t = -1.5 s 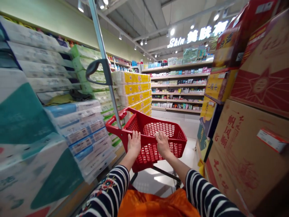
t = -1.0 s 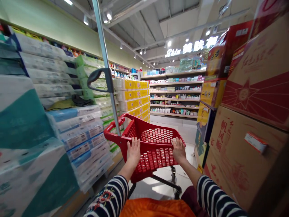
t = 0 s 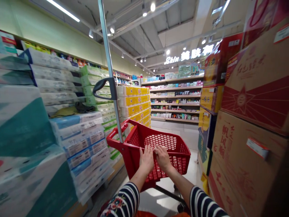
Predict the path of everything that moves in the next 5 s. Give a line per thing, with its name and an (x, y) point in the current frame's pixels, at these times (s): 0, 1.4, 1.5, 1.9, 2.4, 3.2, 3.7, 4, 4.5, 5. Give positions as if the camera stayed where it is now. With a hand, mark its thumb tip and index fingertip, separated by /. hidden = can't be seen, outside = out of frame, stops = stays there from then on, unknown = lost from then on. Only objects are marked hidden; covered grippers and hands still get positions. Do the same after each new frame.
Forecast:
small white cloth: (157, 149) (167, 153) (160, 153) (168, 152) (167, 152) (161, 151) (157, 151) (161, 150) (156, 149) (147, 148)
left hand: (151, 159)/(151, 147) (148, 161)/(149, 149) (148, 161)/(149, 149) (149, 161)/(149, 148) (144, 159)/(145, 147) (147, 161)/(147, 148) (148, 160)/(149, 147) (146, 160)/(146, 147) (141, 158)/(142, 146) (137, 159)/(139, 145)
right hand: (158, 152)/(154, 148) (172, 157)/(166, 149) (166, 158)/(159, 150) (171, 158)/(167, 149) (170, 158)/(166, 149) (165, 160)/(160, 149) (162, 159)/(157, 148) (162, 159)/(160, 147) (158, 159)/(155, 147) (150, 159)/(146, 146)

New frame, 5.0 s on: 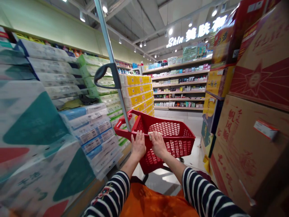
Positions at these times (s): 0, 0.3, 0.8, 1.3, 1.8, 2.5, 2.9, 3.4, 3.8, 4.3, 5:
red shopping cart: (158, 136) (158, 136) (157, 136) (160, 134) (162, 131) (161, 131) (161, 130) (161, 130) (161, 129) (161, 130) (161, 132)
small white cloth: (151, 135) (151, 134) (144, 133) (144, 129) (148, 131) (146, 135) (144, 131) (145, 127) (148, 138) (144, 131) (138, 107)
left hand: (143, 144)/(144, 133) (137, 143)/(137, 131) (129, 135)/(127, 128) (139, 133)/(139, 128) (142, 134)/(144, 126) (144, 132)/(148, 135) (139, 136)/(138, 128) (139, 140)/(139, 128) (140, 140)/(141, 128) (138, 134)/(137, 123) (139, 127)/(133, 114)
right hand: (155, 144)/(151, 133) (153, 143)/(150, 132) (150, 145)/(144, 134) (146, 140)/(144, 129) (149, 141)/(145, 136) (148, 142)/(143, 135) (146, 137)/(141, 133) (148, 132)/(142, 128) (149, 144)/(143, 142) (148, 135)/(141, 132) (142, 112)/(135, 108)

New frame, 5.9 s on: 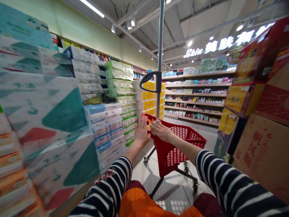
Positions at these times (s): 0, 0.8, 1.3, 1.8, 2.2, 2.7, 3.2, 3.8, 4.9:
small white cloth: (154, 125) (152, 133) (170, 136) (170, 135) (184, 137) (188, 136) (181, 135) (182, 133) (168, 131)
left hand: (150, 133)/(146, 121) (151, 138)/(148, 129) (164, 143)/(163, 132) (170, 138)/(169, 132) (182, 142)/(178, 137) (173, 138)/(168, 129) (169, 140)/(165, 130) (165, 141)/(162, 129) (159, 142)/(158, 130)
right hand: (155, 131)/(150, 128) (157, 139)/(151, 132) (175, 143)/(169, 134) (174, 142)/(168, 132) (187, 143)/(182, 133) (192, 144)/(187, 134) (185, 143)/(180, 133) (183, 142)/(180, 132) (167, 137)/(166, 130)

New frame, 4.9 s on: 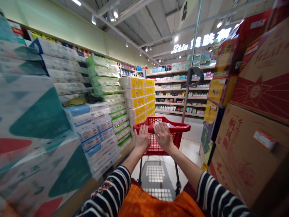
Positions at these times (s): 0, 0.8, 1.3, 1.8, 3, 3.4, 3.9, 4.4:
small white cloth: (157, 127) (150, 125) (138, 127) (169, 124) (179, 123) (167, 124) (165, 124) (162, 124)
left hand: (148, 137)/(147, 127) (141, 138)/(140, 128) (139, 135)/(135, 126) (149, 136)/(149, 124) (157, 135)/(156, 125) (156, 136)/(155, 126) (158, 137)/(156, 127) (155, 136)/(153, 125)
right hand: (156, 133)/(155, 126) (154, 130)/(149, 125) (139, 131)/(136, 127) (170, 127)/(165, 122) (178, 128)/(177, 122) (167, 129)/(166, 124) (164, 129)/(163, 124) (162, 129)/(160, 124)

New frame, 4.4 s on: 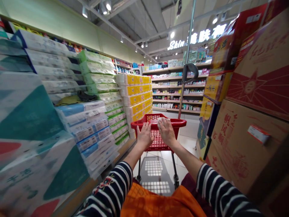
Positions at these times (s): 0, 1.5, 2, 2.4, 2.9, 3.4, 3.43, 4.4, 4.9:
small white cloth: (160, 121) (169, 120) (165, 120) (159, 124) (158, 126) (171, 124) (172, 124) (172, 127) (171, 127)
left hand: (153, 133)/(151, 123) (149, 132)/(146, 123) (152, 134)/(151, 125) (156, 137)/(153, 125) (158, 130)/(157, 125) (169, 133)/(166, 126) (169, 134)/(165, 126) (166, 141)/(162, 129) (162, 144)/(160, 131)
right hand: (160, 126)/(158, 121) (168, 122)/(165, 119) (166, 123)/(163, 119) (162, 128)/(158, 124) (163, 131)/(158, 127) (176, 128)/(170, 125) (176, 128)/(171, 125) (174, 130)/(170, 127) (173, 130)/(170, 128)

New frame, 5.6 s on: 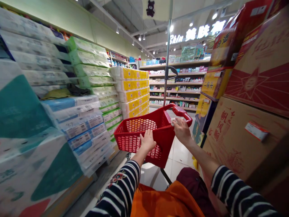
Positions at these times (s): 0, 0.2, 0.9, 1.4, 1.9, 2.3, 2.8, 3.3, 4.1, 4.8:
small white cloth: (174, 121) (164, 126) (162, 127) (154, 130) (147, 132) (149, 131) (142, 132) (123, 137) (141, 133) (154, 128)
left hand: (154, 142)/(152, 130) (155, 142)/(153, 131) (155, 144)/(152, 133) (145, 144)/(141, 133) unknown
right hand: (173, 126)/(169, 122) (165, 130)/(162, 126) (164, 131)/(161, 127) (157, 134)/(153, 130) (149, 136)/(145, 131) (151, 135)/(147, 131) (143, 137)/(140, 133) (125, 142)/(122, 138) (142, 137)/(139, 133) (156, 133)/(153, 129)

